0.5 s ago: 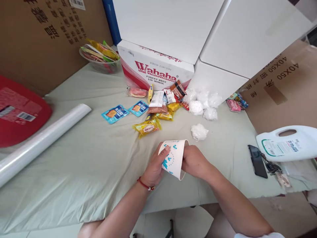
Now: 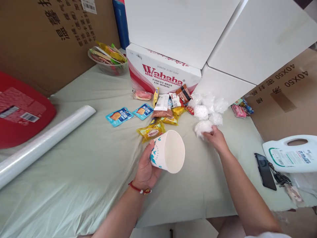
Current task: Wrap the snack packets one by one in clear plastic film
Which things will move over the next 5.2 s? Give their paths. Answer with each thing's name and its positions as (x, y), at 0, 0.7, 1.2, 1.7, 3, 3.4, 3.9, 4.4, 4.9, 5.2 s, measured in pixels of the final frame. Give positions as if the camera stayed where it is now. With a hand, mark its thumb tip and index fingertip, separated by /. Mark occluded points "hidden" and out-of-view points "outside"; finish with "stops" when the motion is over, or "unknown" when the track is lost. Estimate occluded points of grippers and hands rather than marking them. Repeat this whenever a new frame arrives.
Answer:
white paper cup with teal print: (168, 152) (175, 155) (242, 148) (253, 111) (250, 118) stops
crumpled wad of plastic film: (203, 128) (205, 117) stops
left hand: (154, 138)/(161, 136) (161, 144)/(173, 142) (180, 153)/(188, 156) (182, 152)/(186, 156) (157, 164)/(157, 163) (153, 164)/(154, 162) (151, 166)/(150, 164) (101, 133)/(100, 131) (111, 73)/(108, 68) (108, 70)/(105, 67)
right hand: (201, 131)/(205, 127) (206, 152)/(213, 133) (247, 157)/(249, 159) (235, 117)/(233, 118) (227, 127)/(228, 126) (196, 145)/(197, 145) (199, 142)/(201, 146) (132, 177)/(145, 182) (135, 174)/(141, 182) (134, 176)/(140, 182)

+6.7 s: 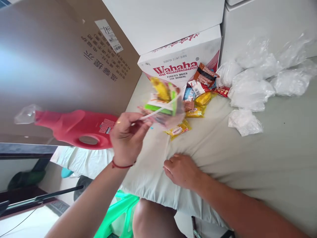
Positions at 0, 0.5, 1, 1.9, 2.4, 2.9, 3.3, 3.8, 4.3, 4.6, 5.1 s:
clear plastic bowl: (165, 108) (171, 68) (133, 120) outside outside outside outside outside outside outside outside
bunch of assorted snack packets: (163, 100) (189, 86) (173, 101) stops
left hand: (151, 122)/(146, 120) (173, 85)/(169, 84) (163, 112)/(159, 120) (221, 133)/(224, 137) (222, 132)/(223, 134) (221, 130)/(223, 133) (221, 130)/(222, 132) (221, 131)/(222, 132) (221, 130)/(222, 132) (220, 131)/(222, 133) (211, 138)/(207, 137)
right hand: (166, 169)/(168, 170) (165, 168)/(168, 170) (174, 162)/(181, 166) outside outside outside outside outside outside outside (272, 125)/(265, 117)

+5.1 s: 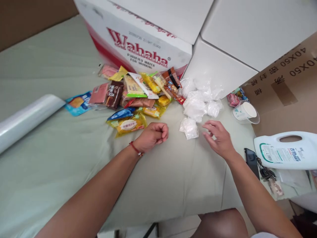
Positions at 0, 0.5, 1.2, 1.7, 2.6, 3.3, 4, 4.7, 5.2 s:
clear plastic film sheet: (189, 128) (190, 134) (171, 150) (169, 154) (181, 151) (188, 172) (173, 148) (170, 163) (177, 161)
left hand: (166, 139)/(162, 138) (171, 136)/(169, 134) (172, 157)/(169, 158) (165, 160)/(162, 162) (167, 158)/(160, 159) (185, 175)/(178, 178) (179, 164)/(171, 161) (161, 156)/(161, 159) (183, 171)/(172, 158)
right hand: (204, 133)/(201, 127) (198, 137)/(200, 141) (173, 155)/(172, 158) (174, 153)/(174, 158) (202, 153)/(201, 151) (202, 153)/(201, 148) (177, 165)/(175, 166) (178, 172)/(176, 162) (182, 161)/(182, 164)

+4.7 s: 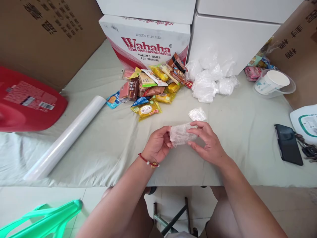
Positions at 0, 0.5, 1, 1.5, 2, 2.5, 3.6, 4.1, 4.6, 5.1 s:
clear plastic film sheet: (182, 134) (188, 132) (185, 129) (183, 128) (185, 138) (178, 141) (194, 134) (191, 137) (186, 139) (194, 138)
left hand: (173, 128)/(173, 130) (191, 136)/(182, 129) (179, 124)/(176, 130) (175, 123)/(174, 131) (181, 129)/(178, 138) (172, 124)/(169, 136) (174, 123)/(177, 128) (182, 130)/(177, 132) (178, 134)/(173, 137) (173, 135)/(169, 139)
right hand: (190, 141)/(187, 131) (192, 131)/(193, 135) (204, 125)/(206, 129) (200, 126)/(203, 120) (194, 131)/(190, 130) (197, 138)/(193, 139) (205, 133)/(205, 134) (204, 135)/(204, 136) (205, 136)/(205, 138) (211, 134)/(210, 135)

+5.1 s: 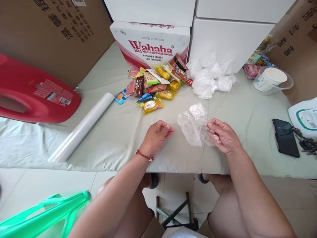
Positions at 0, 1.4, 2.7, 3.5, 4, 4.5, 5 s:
clear plastic film sheet: (193, 128) (194, 135) (177, 130) (175, 134) (181, 133) (174, 127) (179, 127)
left hand: (174, 125)/(170, 130) (189, 133)/(184, 132) (147, 123)/(141, 124) (154, 128)/(149, 130) (144, 121)/(143, 122) (179, 135)/(169, 128) (181, 132)/(176, 132)
right hand: (207, 124)/(207, 126) (202, 132)/(203, 135) (211, 125)/(212, 129) (197, 124)/(197, 126) (200, 121)/(202, 125) (184, 138)/(184, 139) (192, 133)/(190, 134)

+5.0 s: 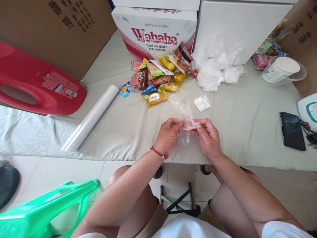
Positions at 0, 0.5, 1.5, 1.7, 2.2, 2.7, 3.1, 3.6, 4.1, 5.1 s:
clear plastic film sheet: (184, 119) (186, 122) (182, 139) (180, 138) (178, 129) (192, 133) (197, 155) (200, 157) (194, 135) (193, 136)
left hand: (186, 123)/(181, 123) (168, 118)/(165, 120) (185, 129)/(179, 123) (172, 120)/(173, 124) (149, 115)/(149, 119) (163, 126)/(161, 127) (174, 138)/(172, 135) (178, 136)/(177, 135) (183, 139)/(172, 122) (176, 136)/(183, 134)
right hand: (198, 124)/(195, 126) (205, 131)/(204, 127) (183, 128)/(184, 130) (182, 127)/(186, 130) (202, 120)/(206, 126) (217, 111)/(218, 111) (192, 132)/(189, 128) (197, 140)/(201, 144) (191, 117)/(192, 122) (191, 109)/(191, 114)

